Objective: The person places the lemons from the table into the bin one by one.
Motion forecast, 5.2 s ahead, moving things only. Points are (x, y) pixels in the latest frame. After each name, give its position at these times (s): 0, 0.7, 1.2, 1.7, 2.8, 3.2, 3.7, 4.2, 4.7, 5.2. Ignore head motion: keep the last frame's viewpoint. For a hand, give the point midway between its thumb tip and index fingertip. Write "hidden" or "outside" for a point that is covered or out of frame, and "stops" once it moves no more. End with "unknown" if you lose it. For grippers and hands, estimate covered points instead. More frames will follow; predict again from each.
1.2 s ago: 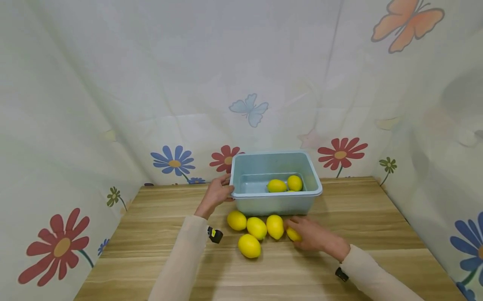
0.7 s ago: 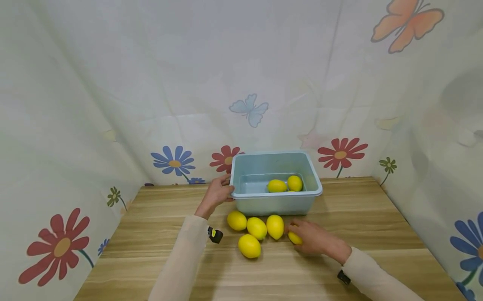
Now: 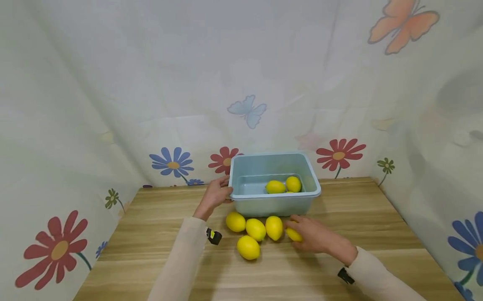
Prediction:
yellow lemon: (294, 234) (295, 221) (294, 209) (293, 194) (272, 167) (269, 162) (265, 162) (264, 166) (262, 168) (262, 185)
right hand: (282, 233) (282, 222) (281, 210) (281, 196) (262, 170) (259, 166) (256, 167) (255, 170) stops

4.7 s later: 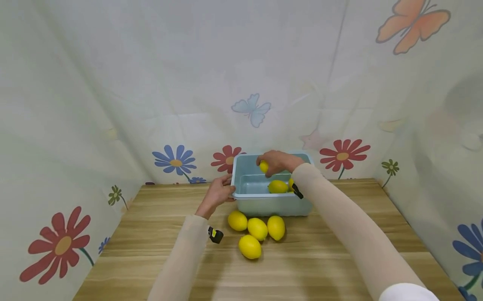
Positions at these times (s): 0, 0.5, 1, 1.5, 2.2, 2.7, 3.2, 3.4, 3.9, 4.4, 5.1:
yellow lemon: (265, 167) (264, 185) hidden hidden hidden hidden hidden hidden hidden hidden hidden
right hand: (257, 171) (256, 170) (255, 169) (258, 167) (275, 164) (293, 167) (307, 170) stops

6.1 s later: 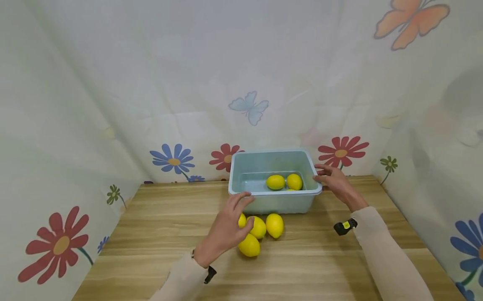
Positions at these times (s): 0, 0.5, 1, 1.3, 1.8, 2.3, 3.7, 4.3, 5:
yellow lemon: (249, 245) (249, 245) (250, 248) (249, 254) (249, 258) (250, 243) (253, 181) (258, 166) (258, 164)
left hand: (249, 206) (256, 236) (254, 246) (253, 254) (250, 258) (252, 245) (254, 184) (260, 171) (259, 168)

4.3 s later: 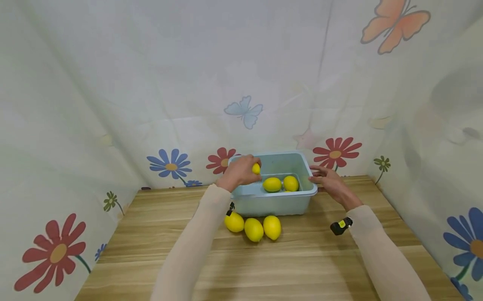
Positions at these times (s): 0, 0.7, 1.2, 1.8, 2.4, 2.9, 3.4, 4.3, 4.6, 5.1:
yellow lemon: (254, 168) (254, 166) (253, 171) (256, 192) stops
left hand: (256, 173) (255, 171) (255, 172) (258, 168) (261, 164) (262, 170) (261, 185) (261, 217) (260, 225) (258, 229)

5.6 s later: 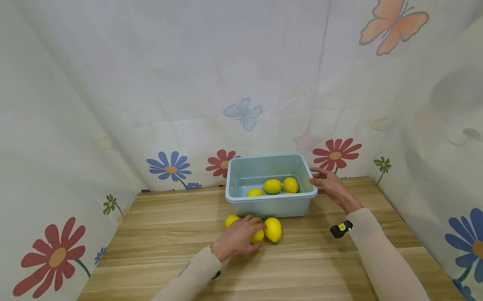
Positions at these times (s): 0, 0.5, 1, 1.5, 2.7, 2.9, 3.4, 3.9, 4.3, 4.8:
yellow lemon: (255, 234) (258, 242) (258, 249) (257, 247) (251, 203) (251, 196) (251, 181) (252, 171) (253, 167) (256, 166)
left hand: (258, 233) (260, 242) (260, 249) (257, 249) (253, 205) (252, 198) (253, 184) (253, 175) (254, 172) (256, 170)

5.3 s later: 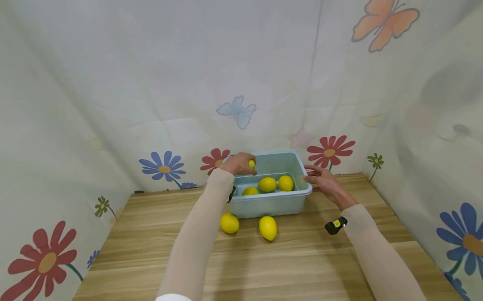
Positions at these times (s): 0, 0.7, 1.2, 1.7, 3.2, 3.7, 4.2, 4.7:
yellow lemon: (251, 164) (247, 186) stops
left hand: (251, 169) (250, 168) (250, 166) (252, 177) (271, 224) (270, 228) (271, 229) (270, 237)

